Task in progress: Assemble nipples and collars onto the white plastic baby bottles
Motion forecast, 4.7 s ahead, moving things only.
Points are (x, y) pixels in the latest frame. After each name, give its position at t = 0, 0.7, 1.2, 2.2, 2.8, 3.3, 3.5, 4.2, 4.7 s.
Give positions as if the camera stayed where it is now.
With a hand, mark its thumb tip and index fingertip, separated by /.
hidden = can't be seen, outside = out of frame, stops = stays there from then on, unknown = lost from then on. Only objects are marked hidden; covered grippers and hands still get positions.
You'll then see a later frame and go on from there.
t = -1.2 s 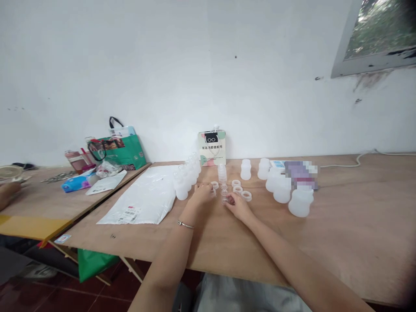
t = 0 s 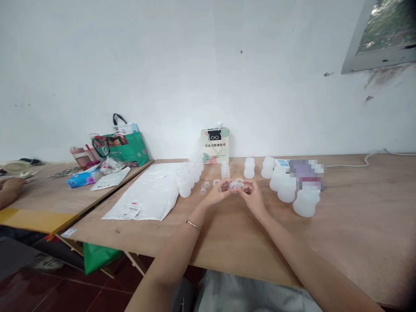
clear silicone nipple: (238, 185) (234, 188) (233, 187) (237, 188) (237, 189) (235, 188) (233, 190) (226, 178) (225, 176)
white screw collar: (233, 185) (234, 189) (232, 188) (237, 188) (236, 190) (234, 189) (233, 191) (226, 180) (224, 178)
left hand: (236, 190)/(237, 183) (233, 185)/(236, 183) (239, 194)/(235, 184) (243, 193)/(239, 184) (243, 196)/(240, 185) (237, 190)/(238, 186) (236, 189)/(236, 189) (231, 184)/(225, 178) (229, 183)/(225, 176)
right hand: (237, 188)/(243, 183) (235, 191)/(233, 186) (236, 193)/(237, 190) (237, 193)/(237, 188) (237, 194)/(237, 188) (236, 188)/(235, 188) (234, 189)/(234, 189) (248, 171)/(255, 169) (247, 166)/(250, 164)

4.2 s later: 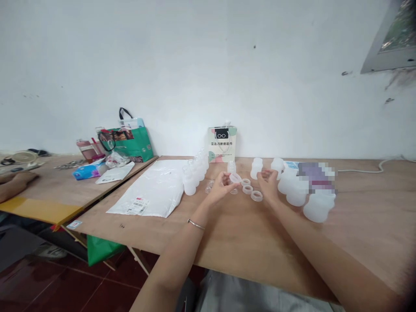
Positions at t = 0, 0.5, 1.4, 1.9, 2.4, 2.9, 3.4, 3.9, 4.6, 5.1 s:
white plastic baby bottle: (257, 168) (257, 167) (249, 187) (246, 193) (244, 193) (243, 194) (241, 196) (241, 196) (238, 199) (252, 206)
left hand: (240, 184)/(234, 177) (239, 182)/(233, 175) (233, 177)/(234, 178) (233, 180)/(237, 178) (228, 174)/(233, 170) (228, 173)/(232, 172) (243, 187)/(241, 184) (242, 189)/(241, 183) (246, 190)/(240, 185) (236, 184)/(243, 184)
right hand: (258, 172)/(265, 170) (255, 166)/(258, 164) (248, 193)/(250, 179) (244, 196)/(244, 188) (246, 195)/(242, 185) (243, 196)/(241, 186) (238, 201)/(240, 191) (236, 203)/(240, 193) (235, 205)/(237, 189) (255, 197)/(242, 204)

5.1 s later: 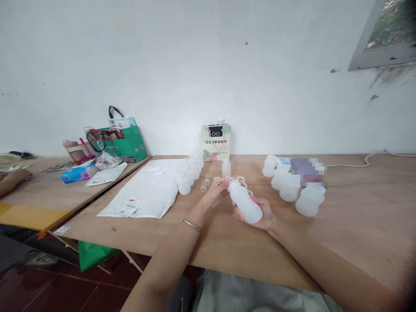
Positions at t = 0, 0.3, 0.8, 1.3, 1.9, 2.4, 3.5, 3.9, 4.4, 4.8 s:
white screw collar: (233, 185) (231, 179) (234, 185) (234, 185) (234, 184) (236, 185) (173, 183) (176, 180) stops
white plastic baby bottle: (246, 204) (235, 199) (234, 198) (234, 196) (234, 196) (236, 197) (176, 193) (179, 189) stops
clear bottle cap: (226, 164) (226, 164) (226, 164) (226, 162) (235, 177) (236, 181) (172, 180) (174, 177) stops
left hand: (230, 182)/(237, 183) (214, 171)/(234, 174) (217, 166)/(219, 169) (228, 156)/(224, 156) (239, 186)/(238, 177) (240, 189)/(239, 181) (181, 191)/(171, 179) (184, 188)/(168, 174) (220, 182)/(220, 184) (231, 189)/(229, 187)
right hand: (249, 195)/(236, 202) (237, 200)/(228, 194) (229, 204)/(232, 188) (229, 204)/(233, 184) (230, 204)/(232, 186) (230, 203)/(232, 185) (229, 206)/(232, 193) (229, 206)/(231, 195) (249, 189)/(254, 188) (244, 198)/(248, 193)

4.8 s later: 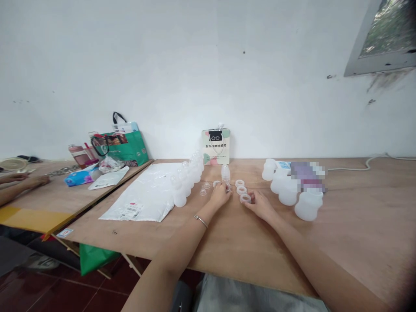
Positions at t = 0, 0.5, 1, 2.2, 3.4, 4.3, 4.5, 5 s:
clear silicone nipple: (228, 191) (223, 182) (224, 191) (233, 197) (239, 202) (233, 195) (232, 195) (236, 193)
white screw collar: (246, 198) (238, 187) (238, 194) (234, 200) (239, 203) (233, 196) (232, 196) (235, 194)
left hand: (231, 192)/(229, 191) (223, 182)/(223, 180) (224, 186)/(224, 187) (237, 193)/(235, 194) (243, 210)/(244, 197) (237, 203)/(235, 191) (236, 201)/(235, 189) (236, 196)/(240, 186)
right hand: (244, 202)/(248, 197) (242, 187)/(236, 188) (242, 192)/(237, 192) (236, 197)/(232, 196) (238, 205)/(237, 198) (239, 191)/(241, 192) stops

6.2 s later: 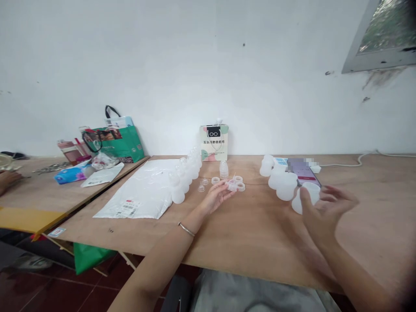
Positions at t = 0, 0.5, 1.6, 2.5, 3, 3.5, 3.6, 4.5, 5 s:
clear silicone nipple: (232, 185) (229, 182) (222, 178) (223, 174) (224, 175) (224, 177) stops
white screw collar: (232, 186) (229, 183) (224, 181) (226, 177) (226, 179) (226, 180) stops
white plastic baby bottle: (306, 198) (316, 197) (235, 192) (235, 192) (235, 193) (234, 195) (233, 197) (237, 201) (231, 197)
left hand: (229, 185)/(234, 181) (225, 181)/(230, 180) (224, 182)/(226, 179) (221, 178)/(226, 175) (220, 178)/(225, 176) (223, 181)/(228, 175) (224, 182)/(229, 176) (224, 180)/(235, 183) (218, 175)/(234, 176)
right hand: (295, 191)/(323, 184) (287, 198)/(291, 192) (231, 197)/(233, 185) (232, 194)/(231, 184) (232, 195)/(231, 185) (231, 197)/(229, 188) (232, 196)/(227, 193) (237, 192)/(225, 199) (230, 200)/(227, 188)

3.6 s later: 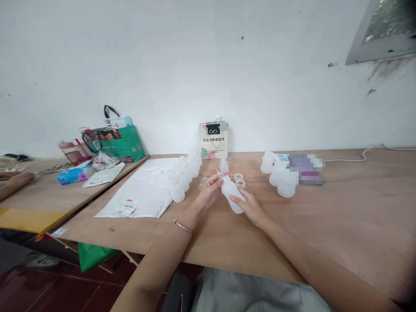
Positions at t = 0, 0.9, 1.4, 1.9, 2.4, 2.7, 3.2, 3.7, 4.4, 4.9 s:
clear silicone nipple: (224, 175) (223, 177) (225, 177) (229, 177) (228, 180) (229, 180) (231, 179) (229, 178) (226, 181) (229, 178)
left hand: (223, 180)/(229, 174) (223, 179)/(235, 181) (218, 173)/(234, 174) (230, 185)/(233, 179) (229, 182)/(234, 177) (228, 179)/(233, 178) (233, 184)/(237, 175) (231, 183)/(234, 173) (225, 180)/(232, 180) (232, 185)/(235, 177)
right hand: (232, 194)/(227, 191) (237, 190)/(225, 197) (231, 198)/(227, 186) (230, 199)/(228, 185) (230, 201)/(233, 185) (229, 201)/(234, 185) (230, 198)/(235, 186) (230, 200)/(231, 185) (230, 205)/(227, 190) (232, 201)/(230, 187)

